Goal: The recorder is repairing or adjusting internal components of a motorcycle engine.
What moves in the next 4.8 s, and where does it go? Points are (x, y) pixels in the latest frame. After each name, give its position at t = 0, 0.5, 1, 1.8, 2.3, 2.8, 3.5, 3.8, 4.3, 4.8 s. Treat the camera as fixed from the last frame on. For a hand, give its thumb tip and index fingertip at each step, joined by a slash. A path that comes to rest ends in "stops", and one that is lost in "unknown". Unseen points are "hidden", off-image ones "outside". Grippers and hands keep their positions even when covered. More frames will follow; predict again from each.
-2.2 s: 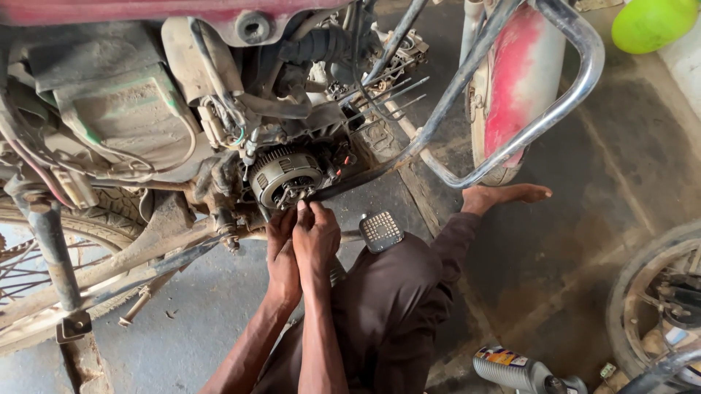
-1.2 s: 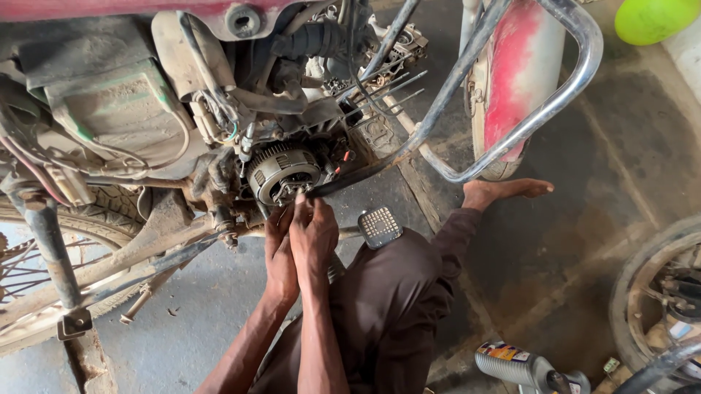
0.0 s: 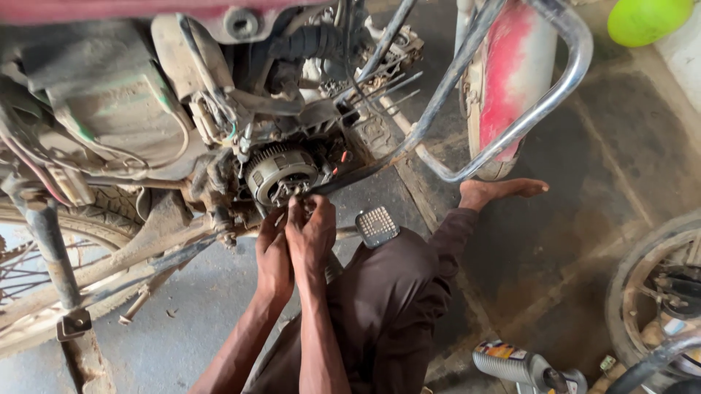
left hand: (285, 226)/(282, 207) (275, 203)/(285, 202) (278, 203)/(281, 201) (277, 206)/(284, 206) (283, 207)/(281, 214) stops
right hand: (294, 200)/(306, 200) (299, 202)/(306, 202) (299, 199)/(301, 202) (299, 199)/(303, 204) (306, 197)/(314, 193) (310, 192)/(316, 196) (313, 183)/(309, 193) (307, 187)/(313, 192) (311, 187)/(306, 195) (316, 185)/(310, 195)

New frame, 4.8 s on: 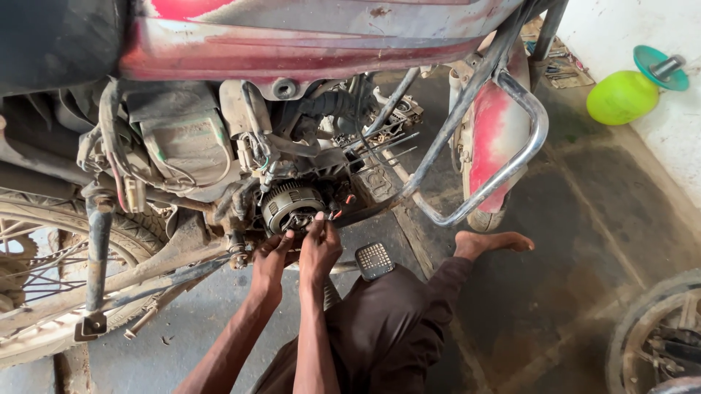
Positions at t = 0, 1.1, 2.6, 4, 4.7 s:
right hand: (319, 216)/(313, 225) (292, 225)/(301, 222) (297, 219)/(295, 225) (292, 217)/(299, 221) (292, 218)/(293, 227)

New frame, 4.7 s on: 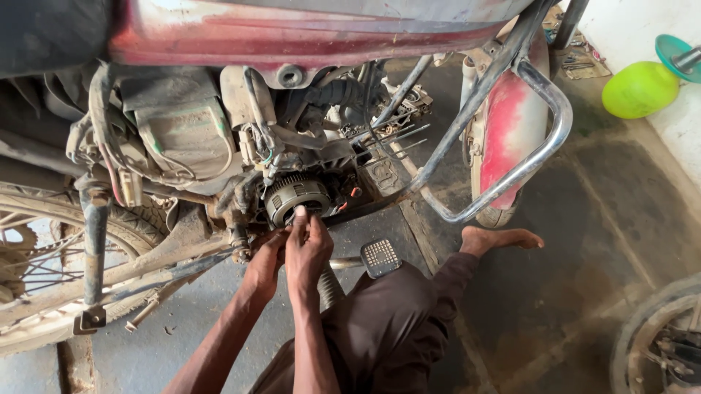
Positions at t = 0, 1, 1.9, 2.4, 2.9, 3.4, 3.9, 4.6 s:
left hand: (284, 232)/(295, 228) (282, 234)/(294, 229) (289, 233)/(291, 233) (285, 234)/(291, 229) (292, 230)/(294, 231) (286, 230)/(293, 227) (292, 230)/(298, 227) (307, 228)/(308, 231)
right hand: (297, 213)/(298, 222) (297, 215)/(301, 222) (319, 216)/(311, 221) (319, 213)/(313, 223) (321, 211)/(316, 220) (317, 211)/(315, 218) (371, 247)/(362, 242) (444, 318)/(437, 320)

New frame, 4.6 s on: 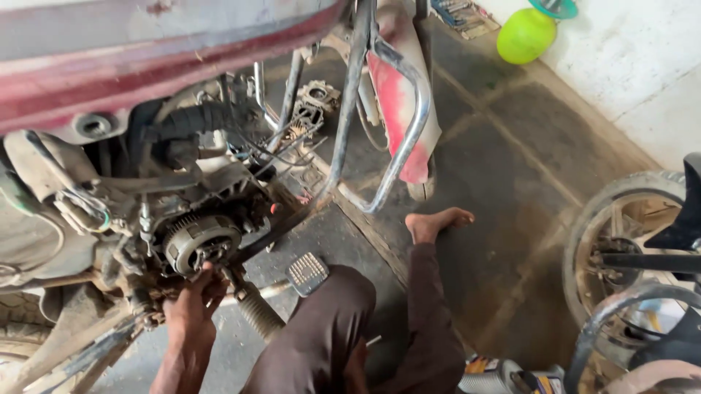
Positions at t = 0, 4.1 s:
left hand: (205, 267)/(209, 269) (219, 307)/(237, 297)
right hand: (395, 299)/(389, 302) outside/(308, 393)

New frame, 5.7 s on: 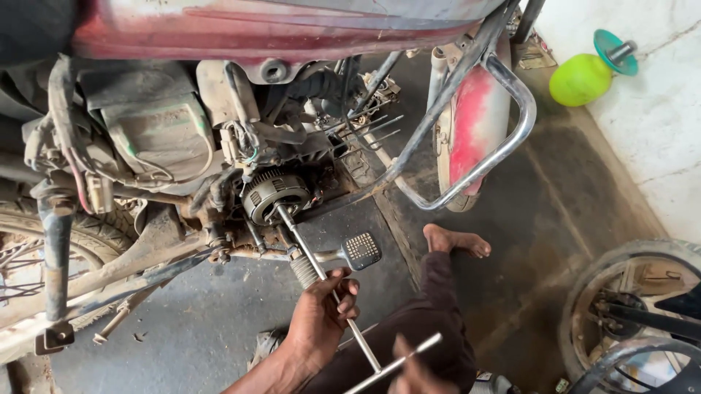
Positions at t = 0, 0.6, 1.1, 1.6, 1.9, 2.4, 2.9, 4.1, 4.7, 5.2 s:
steel T-handle socket wrench: (332, 291) (333, 291) (331, 291) (329, 294) (329, 293) (327, 290) (327, 292) (334, 303) (327, 303) (325, 305)
left hand: (335, 274)/(343, 273) (336, 272)/(341, 272) (333, 274)/(339, 274) (331, 273)/(337, 273) (331, 270)/(336, 270) (330, 268)/(335, 268) (328, 271)/(334, 270) (312, 263)/(322, 267) (301, 263)/(318, 267) (303, 264)/(319, 269)

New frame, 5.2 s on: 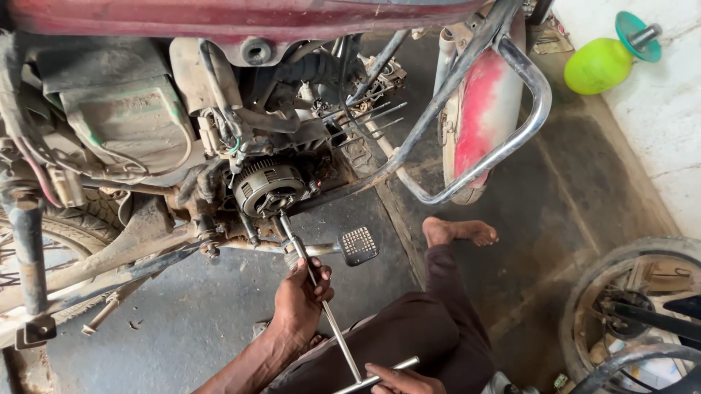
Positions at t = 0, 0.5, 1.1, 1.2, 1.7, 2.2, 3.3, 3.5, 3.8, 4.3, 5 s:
steel T-handle socket wrench: (323, 301) (323, 295) (335, 289) (335, 289) (331, 289) (331, 285) (332, 286) (328, 286) (328, 283) (327, 285) (326, 289)
left hand: (300, 259)/(316, 265) (302, 254)/(319, 259) (306, 240)/(322, 248) (307, 239)/(323, 247) (306, 241)/(321, 249) (303, 240)/(318, 247) (301, 240)/(310, 252) (300, 239)/(309, 250) (299, 238)/(308, 249) (293, 236)/(304, 247) (286, 230)/(298, 244)
right hand: (378, 386)/(374, 364) (405, 338)/(404, 325) (378, 385)/(376, 368) (388, 384)/(380, 359) (418, 342)/(417, 325) (395, 350)/(385, 330) (398, 363)/(392, 339) (395, 358)/(392, 342) (380, 382)/(371, 346) (402, 359)/(396, 342) (374, 386)/(368, 365)

